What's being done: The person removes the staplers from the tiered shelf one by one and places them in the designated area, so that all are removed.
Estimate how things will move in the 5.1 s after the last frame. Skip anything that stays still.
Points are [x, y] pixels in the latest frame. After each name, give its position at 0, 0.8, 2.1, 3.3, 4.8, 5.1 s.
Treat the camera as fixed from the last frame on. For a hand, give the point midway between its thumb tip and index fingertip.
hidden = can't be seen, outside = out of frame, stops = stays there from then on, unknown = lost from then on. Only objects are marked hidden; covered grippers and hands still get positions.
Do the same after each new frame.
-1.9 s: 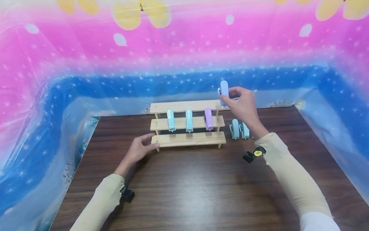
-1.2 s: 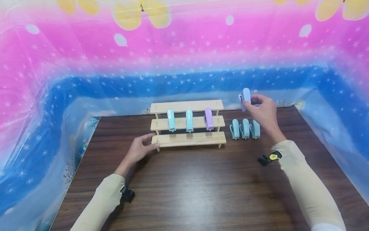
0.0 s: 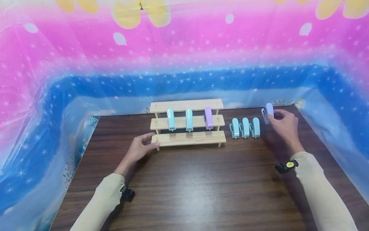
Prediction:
periwinkle blue stapler: [269, 113] [266, 125] stops
right hand: [262, 113] [260, 123] [265, 119] [224, 117] [204, 119] [203, 119]

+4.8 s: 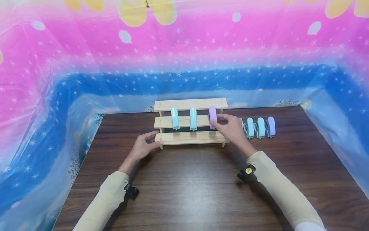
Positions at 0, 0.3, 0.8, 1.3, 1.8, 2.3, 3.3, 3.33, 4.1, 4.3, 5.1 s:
pinkish purple stapler: [213, 117] [213, 117] [213, 117] [217, 117] [224, 113] [238, 109] [270, 108] [271, 108] [286, 117] [286, 118] [281, 124]
right hand: [208, 119] [208, 118] [208, 119] [212, 118] [220, 115] [233, 111] [264, 110] [265, 110] [279, 117] [279, 119] [275, 124]

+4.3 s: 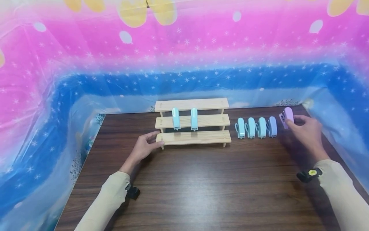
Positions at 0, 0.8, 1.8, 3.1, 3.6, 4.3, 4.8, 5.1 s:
pinkish purple stapler: [288, 117] [283, 124] stops
right hand: [281, 118] [276, 123] [277, 123] [237, 107] [213, 110] [195, 117] [191, 118] [190, 119]

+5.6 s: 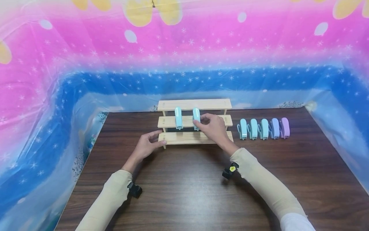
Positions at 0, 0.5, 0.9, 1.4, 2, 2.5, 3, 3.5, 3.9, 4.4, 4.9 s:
mint green stapler: [197, 119] [199, 119] [206, 117] [220, 114] [241, 110] [257, 110] [273, 111] [287, 111] [297, 113] [299, 118] [296, 124]
right hand: [192, 120] [195, 120] [202, 118] [215, 116] [235, 112] [250, 111] [268, 111] [280, 111] [289, 113] [291, 119] [288, 125]

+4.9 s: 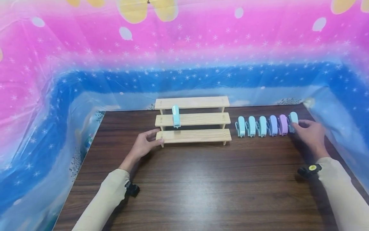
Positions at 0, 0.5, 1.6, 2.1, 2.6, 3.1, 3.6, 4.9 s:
right hand: [286, 122] [285, 122] [282, 111] [256, 109] [231, 108] [204, 109] [187, 111] [173, 117]

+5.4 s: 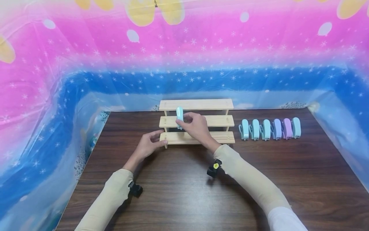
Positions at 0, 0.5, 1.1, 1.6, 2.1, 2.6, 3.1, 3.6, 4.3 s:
mint green stapler: [180, 117] [180, 118] [187, 117] [199, 115] [218, 112] [238, 108] [256, 106] [280, 105] [306, 109]
right hand: [176, 119] [177, 119] [184, 118] [196, 116] [214, 112] [232, 109] [250, 107] [272, 106] [297, 110]

